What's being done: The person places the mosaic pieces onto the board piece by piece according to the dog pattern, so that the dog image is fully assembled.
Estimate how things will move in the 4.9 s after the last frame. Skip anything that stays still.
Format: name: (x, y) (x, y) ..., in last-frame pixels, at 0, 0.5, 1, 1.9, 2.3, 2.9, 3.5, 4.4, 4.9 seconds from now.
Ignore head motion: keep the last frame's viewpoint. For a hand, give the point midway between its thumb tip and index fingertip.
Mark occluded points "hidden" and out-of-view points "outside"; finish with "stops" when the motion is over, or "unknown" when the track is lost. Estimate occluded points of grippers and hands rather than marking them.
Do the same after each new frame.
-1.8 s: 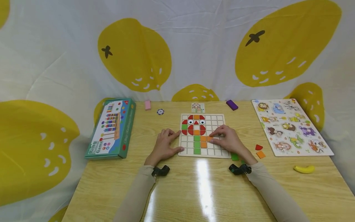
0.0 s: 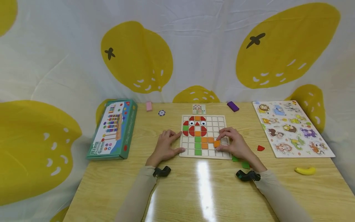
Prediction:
dark green quarter-circle tile: hidden hidden hidden (235, 138) (220, 134) (216, 139) stops
green square tile: (235, 158) (235, 158) (235, 158) (235, 158) (235, 158) (235, 158) (235, 158) (238, 143) (219, 143)
right hand: (218, 146) (213, 148) (216, 145) (235, 139) (220, 135) (217, 141) (219, 140) (237, 143) (221, 145)

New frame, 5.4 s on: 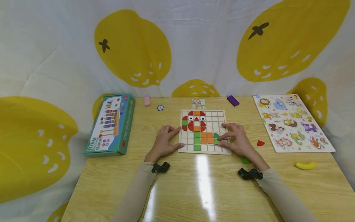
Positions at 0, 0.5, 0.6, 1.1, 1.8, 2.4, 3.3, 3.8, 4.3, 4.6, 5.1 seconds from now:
green square tile: (245, 160) (245, 160) (245, 160) (239, 146) (218, 148) stops
red quarter-circle tile: (260, 143) (260, 143) (260, 143) (260, 143) (260, 143) (256, 141) (251, 138) (220, 118) (209, 118) stops
right hand: (220, 143) (244, 158) (245, 162) (238, 147) (219, 151) (244, 140) (250, 139) (220, 119) (208, 119) (208, 119) (243, 140)

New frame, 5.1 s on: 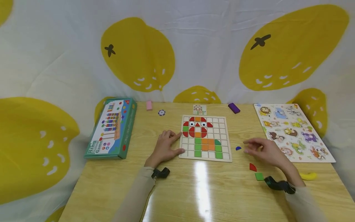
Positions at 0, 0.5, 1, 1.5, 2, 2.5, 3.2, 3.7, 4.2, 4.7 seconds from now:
green square tile: (259, 176) (255, 165) (252, 158) (217, 128) (210, 129) stops
red quarter-circle tile: (253, 167) (253, 167) (253, 167) (253, 167) (253, 167) (253, 167) (246, 154) (246, 144) (214, 132) (211, 134)
right hand: (244, 147) (255, 168) (251, 158) (218, 129) (212, 131) (237, 139) (244, 153) (245, 145) (215, 134) (212, 136)

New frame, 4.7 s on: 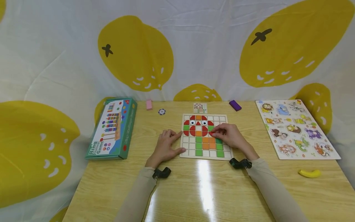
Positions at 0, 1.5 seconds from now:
right hand: (213, 134) (233, 139)

